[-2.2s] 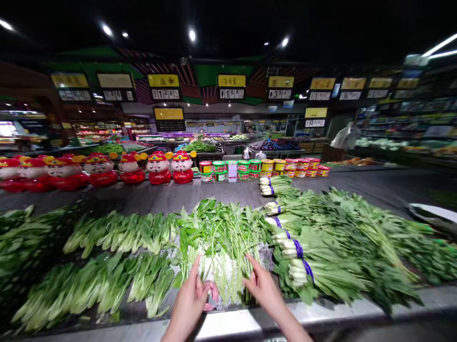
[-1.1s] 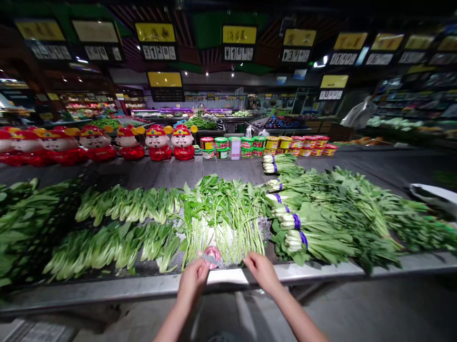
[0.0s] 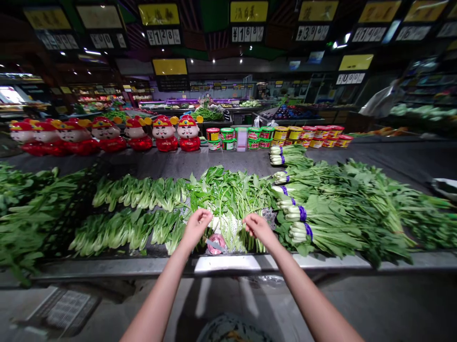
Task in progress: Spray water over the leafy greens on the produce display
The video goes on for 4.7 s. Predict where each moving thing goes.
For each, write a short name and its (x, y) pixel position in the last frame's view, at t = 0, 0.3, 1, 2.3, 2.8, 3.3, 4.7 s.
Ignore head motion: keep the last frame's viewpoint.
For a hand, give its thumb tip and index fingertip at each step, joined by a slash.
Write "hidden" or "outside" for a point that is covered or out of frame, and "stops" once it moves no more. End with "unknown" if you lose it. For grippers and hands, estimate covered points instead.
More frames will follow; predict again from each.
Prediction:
pink translucent spray bottle: (216, 245) (216, 245) (225, 242) (285, 284) (287, 271) (289, 272) (265, 269)
left hand: (214, 216)/(212, 218) (213, 239)/(210, 238) (224, 215)/(222, 218) (220, 248)/(214, 231) (218, 248)/(212, 230) (217, 250)/(212, 231) (212, 253)/(208, 232)
right hand: (244, 217)/(244, 224) (238, 250)/(241, 252) (221, 236)/(219, 223) (280, 240)/(274, 234) (277, 234)/(274, 226) (277, 236)/(274, 229) (252, 232)/(249, 227)

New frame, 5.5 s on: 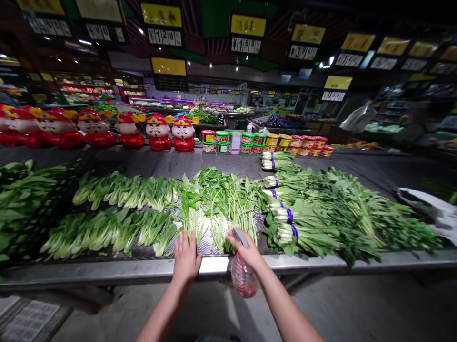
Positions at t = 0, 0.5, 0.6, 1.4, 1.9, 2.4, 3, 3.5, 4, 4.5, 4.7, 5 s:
pink translucent spray bottle: (244, 272) (273, 269) (277, 267) (285, 282) (289, 301) (282, 294) (254, 283) (234, 266) (221, 261) (234, 282) (236, 294) (227, 298)
right hand: (230, 236)/(229, 234) (261, 232)/(258, 231) (265, 230)/(262, 227) (270, 243)/(268, 245) (269, 257)/(270, 267) (264, 257)/(261, 262) (241, 249)/(240, 243) (220, 231)/(222, 225) (211, 225)/(211, 224) (223, 242)/(223, 242) (225, 250)/(227, 259) (215, 252)/(216, 258)

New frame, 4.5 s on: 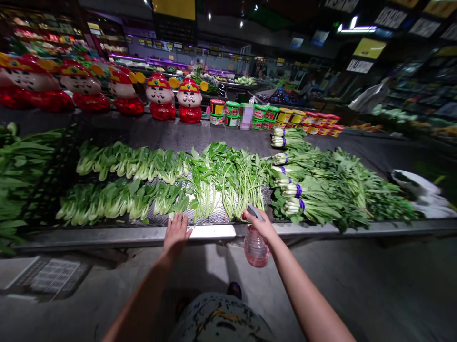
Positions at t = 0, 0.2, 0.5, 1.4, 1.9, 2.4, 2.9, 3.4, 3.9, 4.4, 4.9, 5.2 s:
pink translucent spray bottle: (256, 243) (258, 252) (253, 255) (222, 257) (232, 230) (224, 221) (216, 214) (202, 220) (184, 219) (174, 219) (161, 223) (150, 225)
left hand: (191, 229)/(187, 215) (190, 229)/(186, 216) (189, 230)/(186, 216) (172, 230)/(169, 216) (171, 228)/(169, 214) (171, 229)/(170, 215) (159, 225)/(158, 212) (151, 226)/(150, 213) (147, 228)/(148, 214) (142, 228)/(142, 215) (132, 227)/(134, 215) (128, 228)/(130, 214)
right hand: (245, 211)/(243, 211) (246, 218)/(247, 225) (239, 220)/(238, 224) (213, 224)/(213, 225) (223, 198)/(223, 195) unknown

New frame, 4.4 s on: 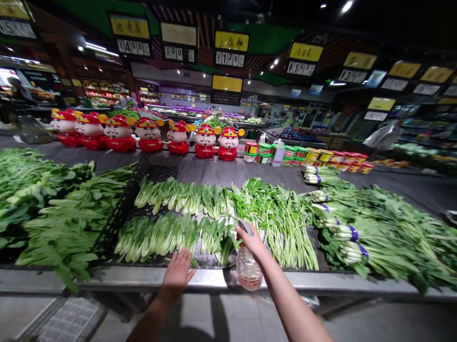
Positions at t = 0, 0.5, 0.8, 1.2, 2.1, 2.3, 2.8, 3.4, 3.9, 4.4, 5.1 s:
pink translucent spray bottle: (248, 263) (237, 267) (228, 269) (221, 270) (198, 254) (194, 248) (182, 242) (177, 240) (171, 241) (169, 266) (169, 301)
left hand: (194, 270)/(193, 254) (186, 268)/(186, 252) (182, 268)/(183, 251) (173, 263)/(172, 249) (149, 266)/(148, 251) (148, 266)/(147, 252) (148, 266)/(147, 251) (140, 268)/(140, 252) (135, 276)/(135, 256) (134, 282)/(132, 261) (136, 287)/(133, 267)
right hand: (236, 226)/(237, 232) (227, 227)/(227, 232) (219, 230)/(220, 233) (213, 230)/(213, 236) (189, 218)/(190, 223) (184, 215)/(185, 217) (172, 211)/(173, 213) (165, 212)/(167, 215) (159, 213)/(162, 215) (157, 235)/(159, 233) (153, 261)/(157, 270)

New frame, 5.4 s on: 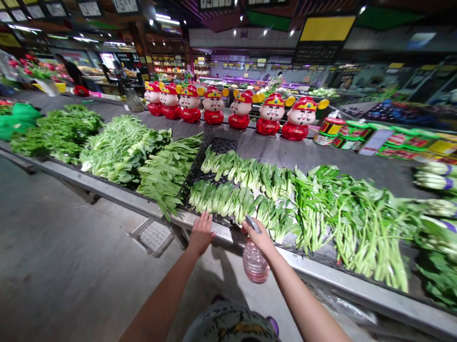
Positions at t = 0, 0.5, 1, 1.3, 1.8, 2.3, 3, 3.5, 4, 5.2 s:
pink translucent spray bottle: (256, 256) (280, 270) (294, 281) (302, 282) (303, 254) (314, 269) (315, 298) (342, 316) (357, 314) (378, 271)
left hand: (215, 230)/(212, 214) (228, 230)/(227, 214) (237, 230)/(237, 216) (245, 233)/(245, 218) unknown
right hand: (243, 220)/(243, 227) (266, 230)/(265, 234) (282, 236)/(282, 244) (292, 236)/(291, 245) (300, 215)/(296, 217) (316, 229)/(311, 227) (307, 249)/(303, 256) (334, 263)/(330, 268) (351, 263)/(342, 266) (371, 229)/(360, 225)

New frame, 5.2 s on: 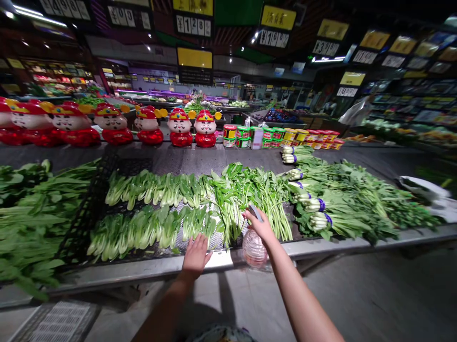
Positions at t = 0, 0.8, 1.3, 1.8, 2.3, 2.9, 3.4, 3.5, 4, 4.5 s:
pink translucent spray bottle: (255, 243) (273, 242) (288, 243) (302, 245) (307, 252) (319, 271) (328, 287) (330, 288) (330, 292) (314, 293)
left hand: (211, 252)/(210, 238) (225, 243)/(223, 231) (236, 243)/(234, 230) (245, 243)/(243, 231) (248, 244)/(245, 233) (249, 244)/(245, 233) (249, 244)/(245, 232) (249, 244)/(245, 232) (250, 244)/(245, 232) (241, 247)/(235, 233)
right hand: (246, 212)/(244, 210) (267, 210)/(264, 207) (281, 209)/(278, 207) (295, 213)/(291, 214) (299, 218)/(293, 220) (306, 233)/(303, 238) (310, 246)/(309, 254) (313, 246)/(311, 254) (314, 249)/(312, 257) (296, 249)/(290, 251)

